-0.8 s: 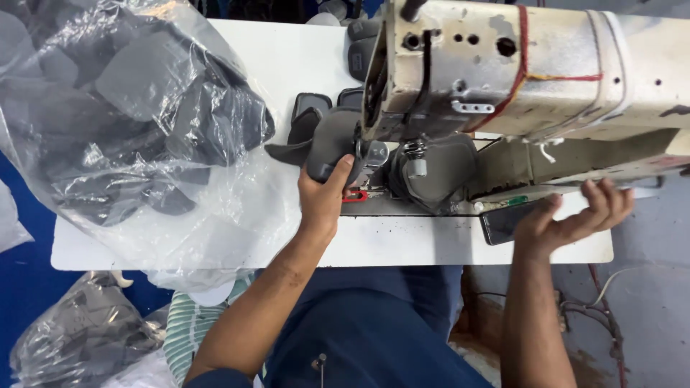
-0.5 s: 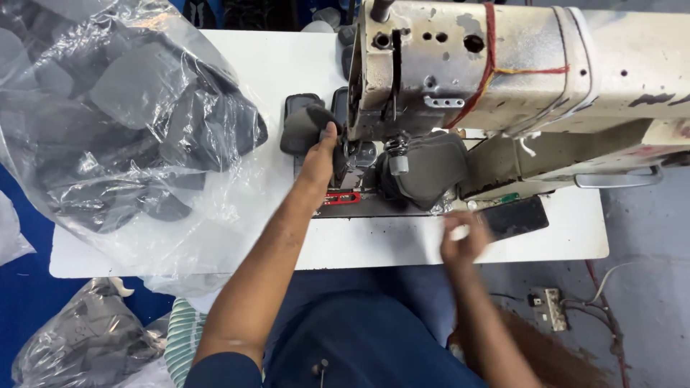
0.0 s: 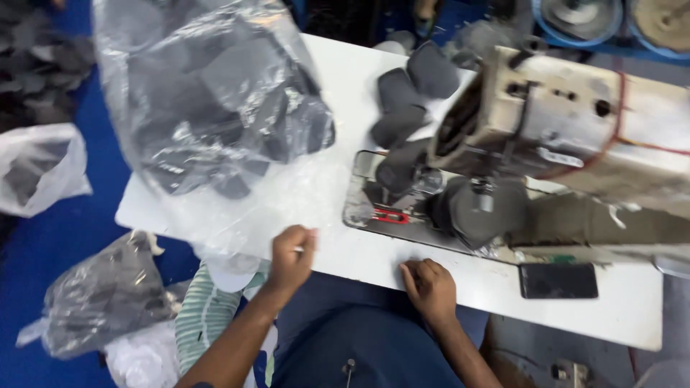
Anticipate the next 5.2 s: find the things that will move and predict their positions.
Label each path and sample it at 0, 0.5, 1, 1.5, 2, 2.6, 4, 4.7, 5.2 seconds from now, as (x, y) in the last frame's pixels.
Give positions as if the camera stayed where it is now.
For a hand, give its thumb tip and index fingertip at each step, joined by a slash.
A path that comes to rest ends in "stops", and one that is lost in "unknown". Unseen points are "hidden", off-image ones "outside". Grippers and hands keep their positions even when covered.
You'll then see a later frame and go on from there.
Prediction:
dark grey padded fabric piece: hidden hidden (398, 269) (390, 277) (389, 260) (388, 250) (399, 167) (385, 176) (397, 172)
left hand: (315, 231)/(313, 242) (263, 189)/(222, 182) (411, 295)/(403, 233) (394, 251)/(416, 240) (391, 236)/(405, 220) (383, 209)/(374, 202) (402, 185)/(420, 150) (378, 188)/(371, 181) (413, 189)/(411, 194)
right hand: (401, 270)/(407, 271) (411, 274)/(414, 273) (389, 295)/(399, 261) (393, 313)/(393, 267) (406, 286)/(398, 254) (392, 286)/(397, 255) (410, 201)/(424, 210) (422, 188)/(437, 201) (604, 240)/(624, 249)

